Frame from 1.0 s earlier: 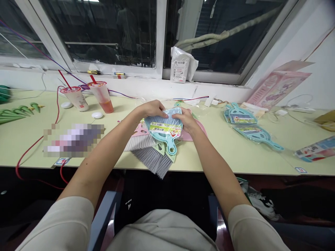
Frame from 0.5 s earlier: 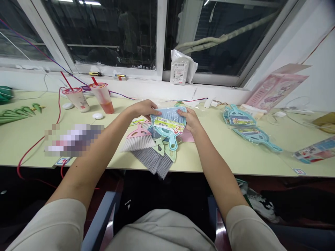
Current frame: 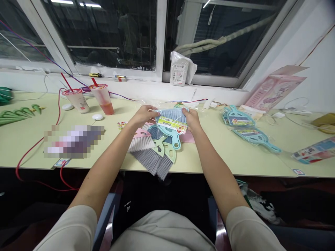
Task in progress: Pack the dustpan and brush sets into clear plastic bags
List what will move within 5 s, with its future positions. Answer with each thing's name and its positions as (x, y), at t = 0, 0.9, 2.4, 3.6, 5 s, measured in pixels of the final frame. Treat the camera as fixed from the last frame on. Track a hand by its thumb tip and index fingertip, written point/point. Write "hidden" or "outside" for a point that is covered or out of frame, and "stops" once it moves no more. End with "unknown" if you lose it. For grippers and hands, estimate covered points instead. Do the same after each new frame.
bagged blue dustpan and brush set: (172, 125) (178, 114) (211, 130) (215, 132) (215, 132)
bagged blue dustpan and brush set: (253, 136) (253, 136) (253, 136) (249, 138) (228, 105)
left hand: (163, 116)/(158, 112) (165, 112)/(157, 112) (174, 139)/(177, 132) (174, 136)/(175, 134) (173, 136)/(174, 134)
right hand: (181, 107)/(181, 111) (186, 122)/(188, 121) (214, 138)/(215, 138) (258, 150)/(256, 147) (226, 114)/(231, 111)

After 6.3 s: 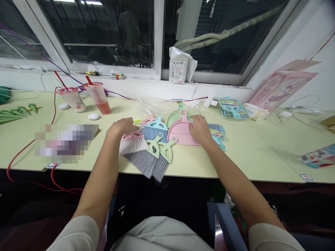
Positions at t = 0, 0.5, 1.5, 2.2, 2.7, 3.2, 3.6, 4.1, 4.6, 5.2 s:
pink brush with white bristles: (132, 141) (131, 139) (131, 137) (133, 133) (141, 127) (173, 132) (178, 132) (180, 126) (176, 135) (177, 136)
pink dustpan: (182, 132) (182, 132) (183, 130) (188, 117) (185, 114) (181, 143) (188, 140) (186, 135) (179, 140) (178, 141)
left hand: (140, 129)/(135, 125) (132, 132)/(133, 125) (133, 122)/(129, 119) (134, 117)/(129, 112) (143, 109)/(143, 102) (185, 108)/(187, 98) (190, 107)/(190, 104) (174, 116)/(174, 120) (178, 121)/(174, 126) (180, 123)/(172, 127)
right hand: (190, 124)/(188, 118) (188, 125)/(186, 122) (195, 121)/(191, 121) (205, 112)/(201, 110) (197, 120)/(199, 110) (184, 129)/(181, 116) (185, 125)/(188, 111) (186, 124)/(188, 110) (181, 125)/(180, 114) (181, 123)/(176, 120)

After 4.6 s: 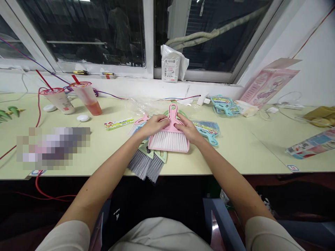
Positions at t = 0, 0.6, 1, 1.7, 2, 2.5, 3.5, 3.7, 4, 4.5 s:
pink brush with white bristles: (170, 134) (170, 135) (171, 135) (171, 132) (173, 130) (179, 118) (132, 103) (132, 103) (132, 102) (127, 98)
pink dustpan: (173, 139) (172, 140) (173, 140) (174, 138) (175, 135) (181, 118) (133, 104) (133, 105) (134, 104) (128, 98)
clear plastic bag: hidden hidden hidden hidden hidden hidden (152, 107) (151, 108) (150, 107) (150, 91)
left hand: (171, 120)/(168, 125) (174, 122)/(165, 127) (175, 119)/(170, 123) (173, 124)/(171, 121) (171, 126)/(169, 125) (170, 117)/(165, 116) (129, 106)/(128, 102) (129, 105)/(128, 102) (129, 105)/(128, 101) (123, 102)/(123, 97)
right hand: (174, 124)/(173, 113) (174, 122)/(169, 119) (173, 123)/(170, 119) (175, 120)/(174, 115) (176, 121)/(176, 119) (187, 115)/(190, 112) (159, 112)/(161, 109) (159, 111)/(160, 109) (156, 111)/(158, 109) (164, 93)/(161, 93)

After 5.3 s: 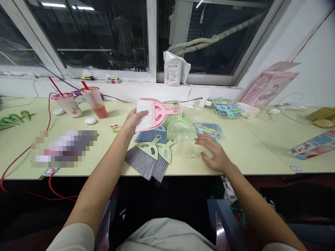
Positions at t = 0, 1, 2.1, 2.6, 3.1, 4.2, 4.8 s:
pink brush with white bristles: (153, 114) (173, 117) (170, 127) (170, 124) (169, 125) (153, 129) (159, 130)
pink dustpan: (155, 116) (175, 118) (170, 130) (170, 128) (170, 128) (155, 131) (161, 132)
yellow-green paper label: (116, 127) (128, 123) (162, 128) (163, 122) (162, 124) (145, 124) (152, 126)
left hand: (149, 112)/(148, 108) (128, 127)/(124, 125) (161, 124)/(167, 127) (163, 120)/(157, 111) (167, 125)/(164, 120) (149, 127)/(149, 123) (156, 129)/(153, 125)
right hand: (200, 150)/(195, 143) (185, 119)/(186, 119) (180, 124)/(180, 123) (181, 123)/(181, 122) (180, 123)/(180, 122) (197, 123)/(202, 128) (195, 131)/(199, 135)

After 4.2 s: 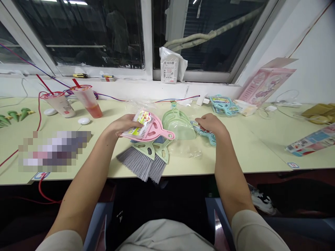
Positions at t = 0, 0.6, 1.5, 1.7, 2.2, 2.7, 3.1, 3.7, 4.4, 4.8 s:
pink brush with white bristles: (150, 128) (156, 130) (164, 127) (165, 128) (167, 128) (167, 128) (168, 127) (169, 128) (170, 128) (172, 127)
pink dustpan: (152, 130) (158, 132) (165, 130) (166, 130) (168, 131) (168, 130) (169, 130) (170, 131) stops
clear plastic bag: (187, 145) (186, 144) (187, 138) (187, 138) (186, 137) (182, 136) (182, 137) (182, 139) (183, 137) (182, 136)
yellow-green paper label: (140, 123) (148, 126) (154, 125) (156, 125) (157, 126) (156, 126) (158, 126) (159, 128) (159, 125) (165, 119)
left hand: (145, 126)/(145, 122) (152, 129)/(150, 124) (158, 128)/(157, 122) (159, 128)/(157, 122) (161, 128)/(158, 122) (161, 128)/(159, 123) (160, 128)/(159, 117) (160, 128)/(163, 120) (162, 125)/(161, 126) (169, 130)/(166, 131)
right hand: (195, 122)/(199, 126) (192, 130)/(197, 134) (188, 120)/(188, 120) (190, 118)/(184, 119) (191, 115)/(179, 119) (192, 115)/(178, 118) (187, 120)/(177, 120) (189, 118)/(177, 120) (187, 124)/(178, 120) (187, 125)/(179, 118)

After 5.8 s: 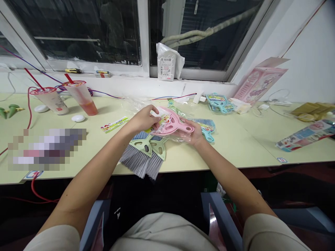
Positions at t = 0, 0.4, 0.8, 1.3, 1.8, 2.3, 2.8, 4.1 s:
yellow-green paper label: (158, 123) (161, 121) (166, 127) (161, 126) (159, 123) (157, 121) (162, 119) (162, 116)
left hand: (162, 121)/(160, 118) (158, 126)/(157, 123) (158, 125)/(158, 124) (157, 126)/(160, 120) (152, 123)/(157, 125) (154, 121)/(157, 122) (157, 122)/(158, 118) (158, 118)/(155, 116)

